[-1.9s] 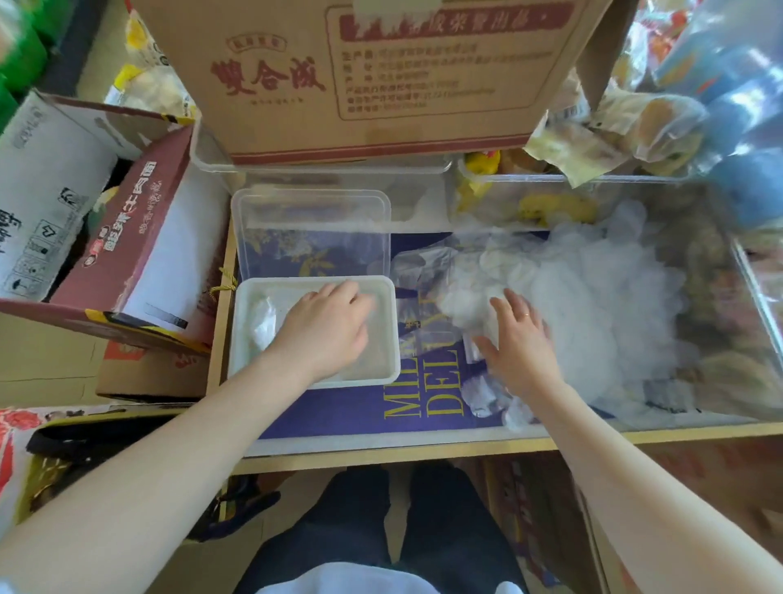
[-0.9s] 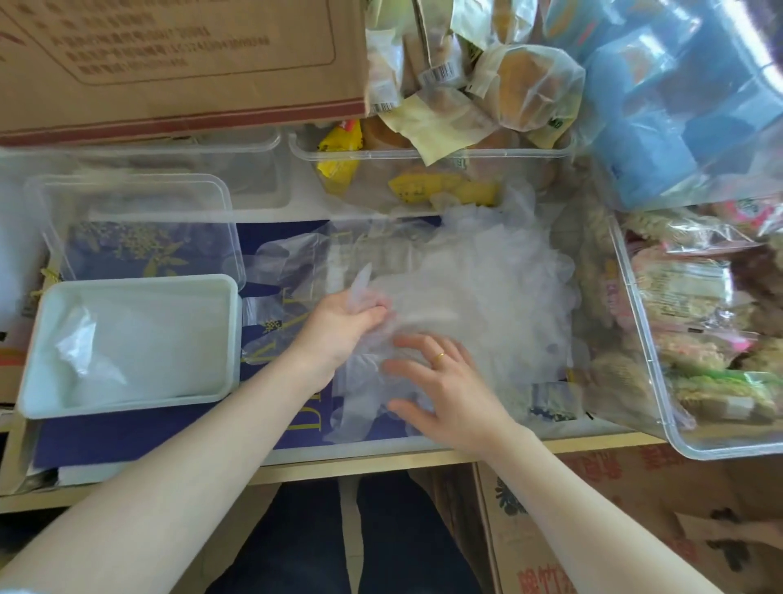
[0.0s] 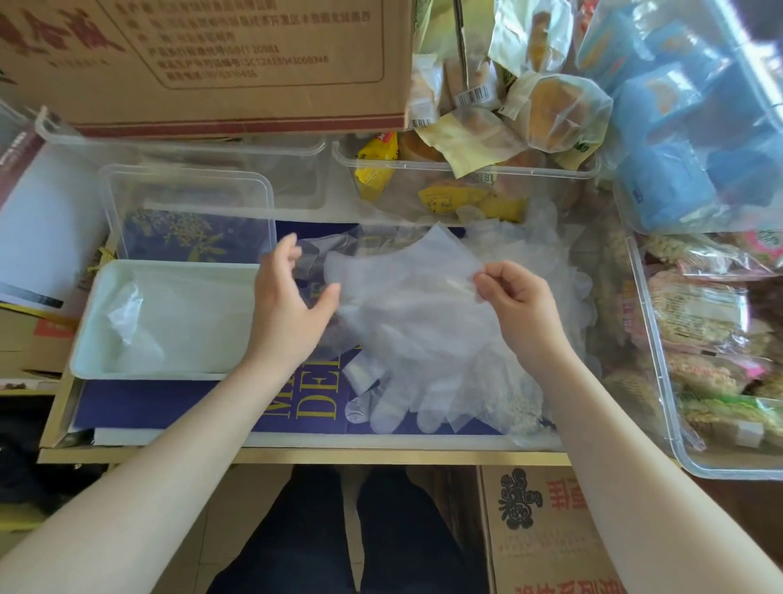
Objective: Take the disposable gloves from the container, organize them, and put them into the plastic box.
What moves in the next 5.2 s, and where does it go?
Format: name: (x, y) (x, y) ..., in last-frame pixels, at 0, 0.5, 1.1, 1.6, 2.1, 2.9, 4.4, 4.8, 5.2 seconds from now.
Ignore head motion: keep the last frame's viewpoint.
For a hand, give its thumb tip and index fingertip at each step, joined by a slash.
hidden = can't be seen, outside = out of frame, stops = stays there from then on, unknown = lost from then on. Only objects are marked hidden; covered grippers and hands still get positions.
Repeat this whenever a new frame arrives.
clear disposable glove stack: (410, 325) (382, 354) (309, 368) (279, 343) (273, 368) (353, 368) (373, 230) (468, 308) (472, 304)
clear disposable glove: hidden hidden hidden (391, 290) (377, 263) (412, 301) hidden hidden hidden
left hand: (333, 283)/(300, 239) (382, 311)/(390, 315) (292, 338)/(300, 316) (256, 283)/(254, 295) (303, 304)/(311, 317) (370, 278)/(381, 292) (364, 176)/(379, 189) (483, 288)/(508, 276) (475, 302)/(490, 273)
right hand: (479, 276)/(472, 284) (424, 305)/(424, 312) (342, 306)/(347, 315) (373, 306)/(403, 266) (416, 251)/(417, 260) (503, 262)/(479, 270) (580, 234)/(546, 278) (527, 246)/(480, 263) (536, 231)/(458, 271)

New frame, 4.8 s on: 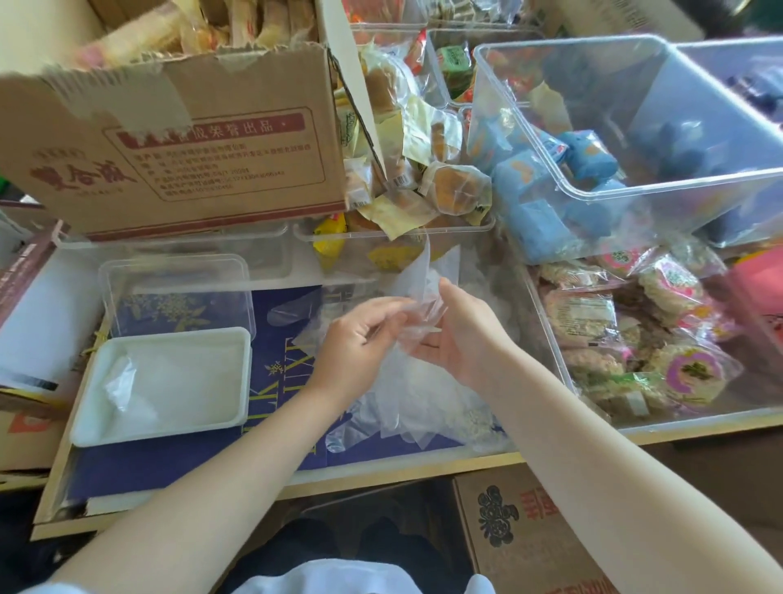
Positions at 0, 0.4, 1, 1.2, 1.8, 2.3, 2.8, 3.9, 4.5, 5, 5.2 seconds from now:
clear disposable glove stack: (404, 331) (406, 327) (363, 340) (346, 343) (354, 372) (327, 371) (317, 389) (290, 372) (263, 306) (321, 321) (327, 340)
clear disposable glove: hidden hidden hidden hidden hidden hidden (429, 355) (372, 310) (398, 321) (357, 331) hidden
left hand: (409, 313)/(424, 302) (406, 324)/(413, 302) (328, 288)/(347, 297) (317, 320)/(325, 319) (316, 340)/(323, 338) (289, 309)/(279, 336) (286, 313)/(288, 332) (283, 305)/(297, 313) (225, 238)/(216, 266) (323, 268)/(326, 297) (327, 278)/(350, 288)
right hand: (440, 281)/(409, 298) (443, 270)/(394, 306) (396, 289)/(398, 298) (383, 297)/(382, 298) (390, 325)/(385, 332) (385, 386)/(386, 385) (423, 365)/(424, 367) (440, 254)/(372, 280) (451, 277)/(421, 286) (346, 282)/(350, 321) (338, 293)/(339, 319)

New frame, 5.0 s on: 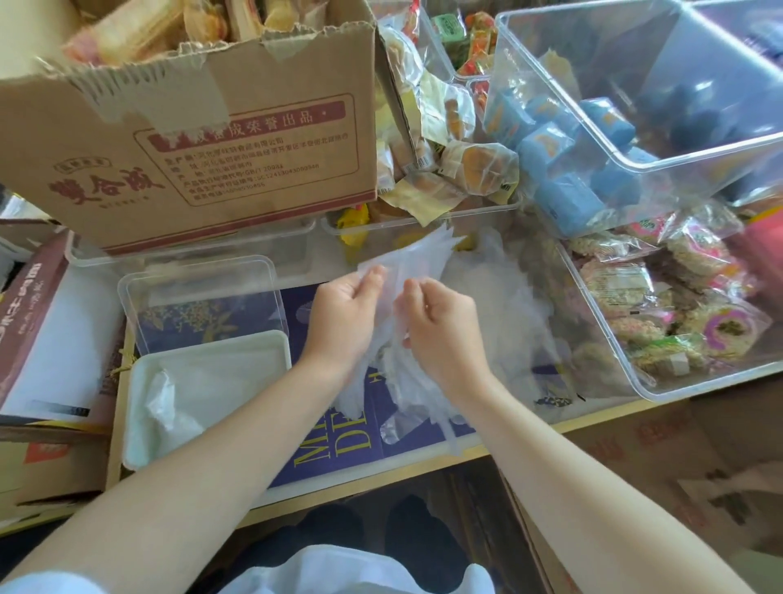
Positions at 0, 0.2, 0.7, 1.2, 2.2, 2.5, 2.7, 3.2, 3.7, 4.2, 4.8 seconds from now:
clear disposable glove stack: (385, 318) (397, 337) (402, 346) (387, 342) (415, 387) (410, 382) (411, 379) (411, 380) (413, 380) stops
left hand: (380, 264)/(388, 294) (388, 274)/(412, 282) (389, 267)/(415, 293) (356, 275)/(381, 285) (356, 377)/(354, 387) (357, 373)/(355, 374) (360, 376)/(352, 362) (353, 347)/(353, 349) (349, 364)/(361, 366) (363, 376)/(366, 379) (334, 364)/(345, 370)
right hand: (409, 276)/(412, 315) (402, 288)/(409, 315) (386, 310)/(381, 277) (422, 283)/(454, 238) (454, 329)/(460, 309) (379, 412)/(358, 409) (384, 411)/(384, 416) (417, 369)/(415, 359) (374, 393)/(362, 400) (399, 323)/(393, 288) (416, 301)/(397, 297)

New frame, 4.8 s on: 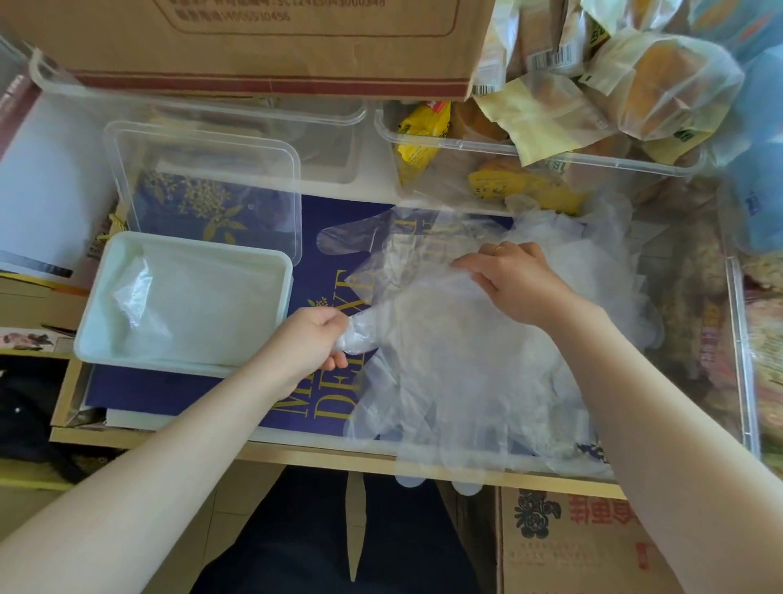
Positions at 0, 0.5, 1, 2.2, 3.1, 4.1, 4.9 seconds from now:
clear disposable glove stack: (434, 367) (456, 369) (445, 371) (439, 332) (442, 325) (446, 299) (418, 236)
left hand: (343, 312)/(355, 321) (398, 305)/(379, 319) (390, 330)/(384, 323) (397, 257)/(419, 276) (402, 237)/(424, 250) (424, 227)/(429, 226) (330, 213)/(332, 221)
right hand: (472, 266)/(449, 250) (521, 333)/(549, 313) (497, 318)/(515, 319) (516, 295)/(504, 313) (520, 269)/(513, 271) (498, 241)/(504, 266) (486, 250)/(480, 236)

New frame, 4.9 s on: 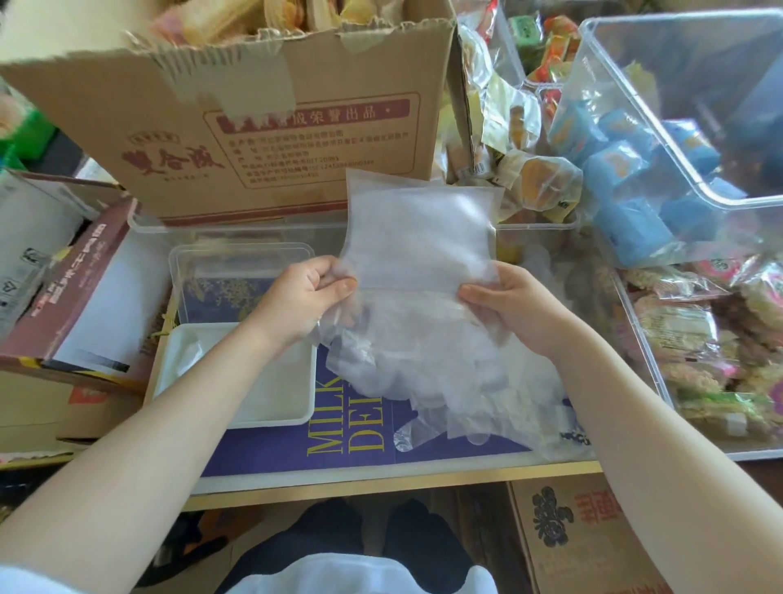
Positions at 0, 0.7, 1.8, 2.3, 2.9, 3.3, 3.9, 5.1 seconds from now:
clear disposable glove stack: (414, 288) (421, 396) (408, 356) (391, 356) (377, 307) (364, 289) (373, 312) (415, 355)
clear disposable glove: hidden hidden hidden (437, 322) (470, 326) (503, 315) hidden hidden
left hand: (355, 282)/(359, 286) (374, 389)/(360, 403) (374, 300)/(390, 304) (359, 291)/(374, 301) (354, 267)/(364, 273) (328, 232)/(345, 239) (372, 269)/(390, 272) (374, 340)/(385, 339)
right hand: (458, 290)/(452, 282) (462, 367)/(464, 367) (453, 307)/(452, 315) (485, 309)/(469, 305) (531, 297)/(523, 300) (581, 254)/(581, 257) (370, 281)/(378, 289) (452, 299)/(452, 310)

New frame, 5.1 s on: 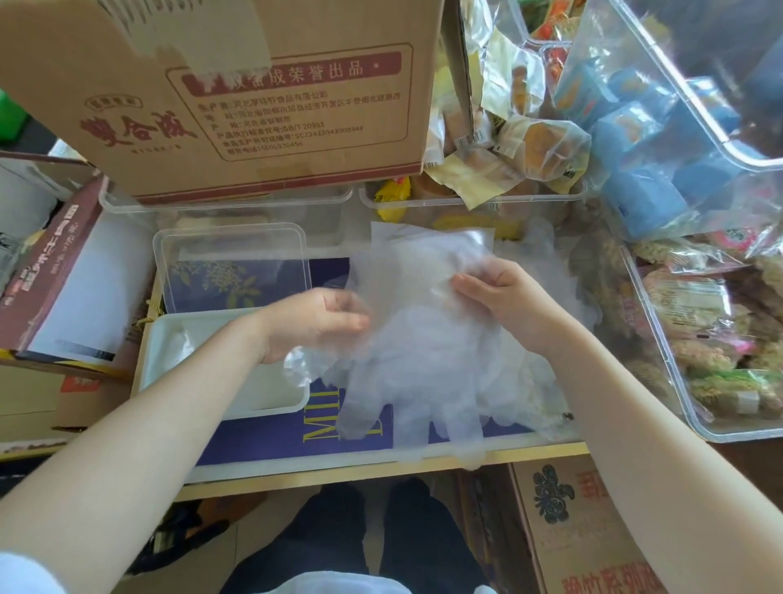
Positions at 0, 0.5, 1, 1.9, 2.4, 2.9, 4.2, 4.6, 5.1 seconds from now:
clear disposable glove stack: (414, 337) (413, 374) (412, 348) (441, 323) (417, 332) (391, 333) (311, 363) (236, 363) (242, 370)
left hand: (370, 322)/(381, 320) (375, 333)/(368, 343) (380, 294)/(384, 302) (366, 314)/(385, 315) (353, 284)/(342, 288) (368, 315)/(366, 303) (305, 327)/(304, 303) (215, 318)/(220, 322) (208, 367)/(220, 339)
right hand: (452, 277)/(452, 288) (448, 330)/(456, 332) (440, 345)/(441, 323) (480, 322)/(476, 314) (454, 308)/(464, 320) (433, 328)/(449, 317) (307, 320)/(323, 328) (252, 352)/(242, 324) (264, 328)/(271, 327)

